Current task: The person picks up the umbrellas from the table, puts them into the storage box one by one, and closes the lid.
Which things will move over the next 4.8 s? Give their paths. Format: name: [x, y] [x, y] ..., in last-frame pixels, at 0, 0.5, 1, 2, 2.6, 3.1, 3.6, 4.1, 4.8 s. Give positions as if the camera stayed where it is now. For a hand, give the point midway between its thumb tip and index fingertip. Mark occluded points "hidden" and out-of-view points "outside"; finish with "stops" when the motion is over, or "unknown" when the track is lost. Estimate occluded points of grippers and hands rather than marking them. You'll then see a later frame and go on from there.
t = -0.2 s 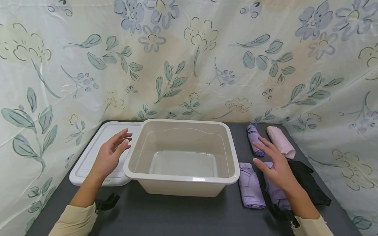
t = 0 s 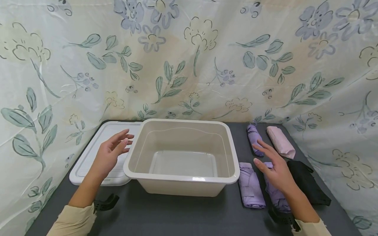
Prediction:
light purple folded umbrella: [252, 186] [252, 186] [252, 186] [250, 186] [250, 185] [249, 184] [248, 184] [247, 182] [246, 174]
left hand: [130, 135] [132, 136] [134, 137] [136, 139] stops
right hand: [255, 153] [253, 161] [248, 170] [247, 179] [245, 178] [244, 178] [243, 178] [243, 177] [246, 167]

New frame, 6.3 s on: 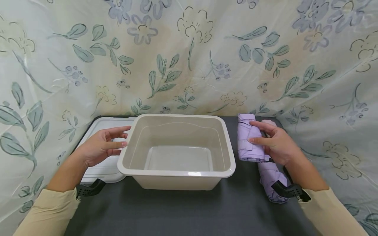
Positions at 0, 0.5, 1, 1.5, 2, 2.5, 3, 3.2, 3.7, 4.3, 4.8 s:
light purple folded umbrella: [250, 138] [245, 136] [234, 134] [217, 134] [201, 136] [187, 140] [179, 144] [176, 145] [169, 149] [164, 155] [159, 159]
right hand: [251, 131] [246, 127] [234, 124] [216, 125] [200, 127] [186, 131] [177, 135] [174, 136] [166, 142] [160, 150] [155, 154]

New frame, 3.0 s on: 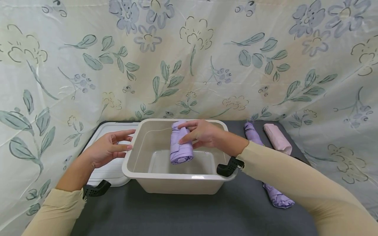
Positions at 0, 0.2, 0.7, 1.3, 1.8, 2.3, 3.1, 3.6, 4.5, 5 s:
light purple folded umbrella: [181, 143] [178, 144] [171, 149] [167, 156] [162, 159] [158, 161] [160, 163] [163, 162] [156, 162] [157, 163]
right hand: [179, 135] [176, 137] [169, 143] [163, 151] [158, 155] [155, 158] [157, 161] [158, 161] [156, 157] [160, 145]

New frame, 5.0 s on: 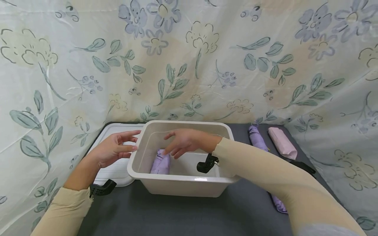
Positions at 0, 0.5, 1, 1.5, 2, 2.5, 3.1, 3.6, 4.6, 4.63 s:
thick purple folded umbrella with black trim: [279, 204] [279, 204] [279, 204] [279, 204] [279, 204] [279, 204] [279, 204] [279, 204] [281, 186] [281, 186]
left hand: [140, 140] [140, 139] [140, 142] [134, 152] [134, 143] [141, 138] stops
right hand: [165, 147] [178, 132] [198, 129] [226, 143] [243, 143] [268, 139] [280, 155] [284, 165] [280, 176] [279, 176]

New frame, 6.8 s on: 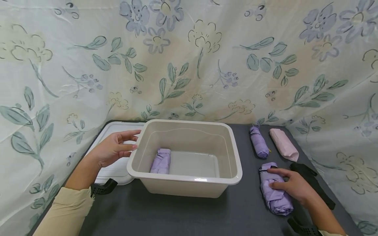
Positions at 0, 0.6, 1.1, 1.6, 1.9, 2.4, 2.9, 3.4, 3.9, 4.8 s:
thick purple folded umbrella with black trim: [275, 189] [271, 187] [268, 182] [266, 175] [265, 171] [263, 164] [261, 155] [258, 149] [248, 143] [217, 141]
right hand: [270, 177] [268, 176] [264, 172] [262, 163] [261, 159] [261, 151] [261, 143] [258, 140] [249, 133] [216, 133]

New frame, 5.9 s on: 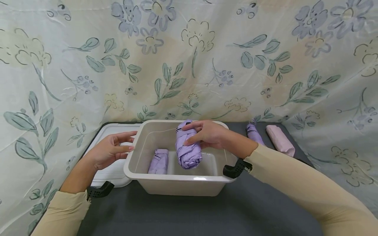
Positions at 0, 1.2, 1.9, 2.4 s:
thick purple folded umbrella with black trim: [188, 145] [176, 155] [168, 158] [165, 159]
right hand: [184, 137] [172, 152] [164, 156] [162, 157]

